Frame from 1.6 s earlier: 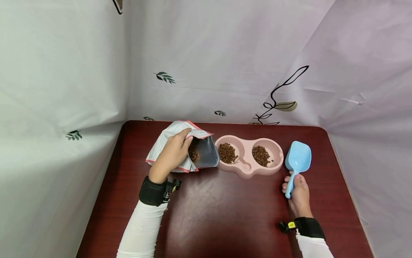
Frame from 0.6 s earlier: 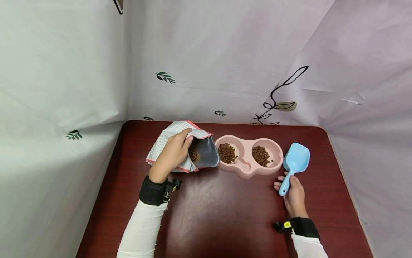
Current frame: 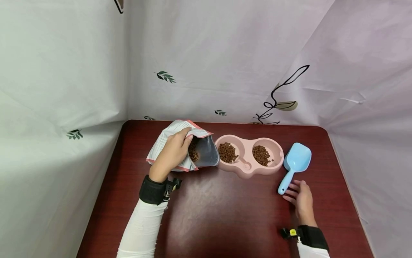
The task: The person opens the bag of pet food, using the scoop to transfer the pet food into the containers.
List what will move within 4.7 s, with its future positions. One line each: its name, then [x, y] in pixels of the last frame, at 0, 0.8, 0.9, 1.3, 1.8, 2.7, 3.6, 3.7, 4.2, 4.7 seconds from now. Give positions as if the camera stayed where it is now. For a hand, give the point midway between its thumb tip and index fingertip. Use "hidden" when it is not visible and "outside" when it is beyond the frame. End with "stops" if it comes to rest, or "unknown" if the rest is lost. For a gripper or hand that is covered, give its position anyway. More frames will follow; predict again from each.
red and white pet food bag: [183, 146] [185, 151] [184, 152] [184, 152] [183, 153] [182, 176] [213, 178] [216, 177] [221, 175] [222, 174]
left hand: [193, 131] [195, 137] [195, 138] [198, 141] [186, 171] [162, 183] [187, 164] [193, 161] [203, 153] [198, 153]
right hand: [304, 182] [224, 161] [219, 159] [215, 161] [213, 165] [204, 166] [245, 176] [250, 175] [249, 161] [259, 158]

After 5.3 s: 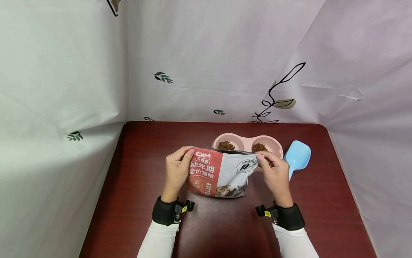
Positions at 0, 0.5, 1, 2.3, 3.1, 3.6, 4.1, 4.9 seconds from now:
left hand: [195, 150] [206, 150] [209, 153] [210, 153] [216, 157] [215, 158] [221, 155] [223, 159]
right hand: [259, 156] [258, 156] [260, 157] [251, 156] [251, 157] [247, 158] [248, 158] [242, 160]

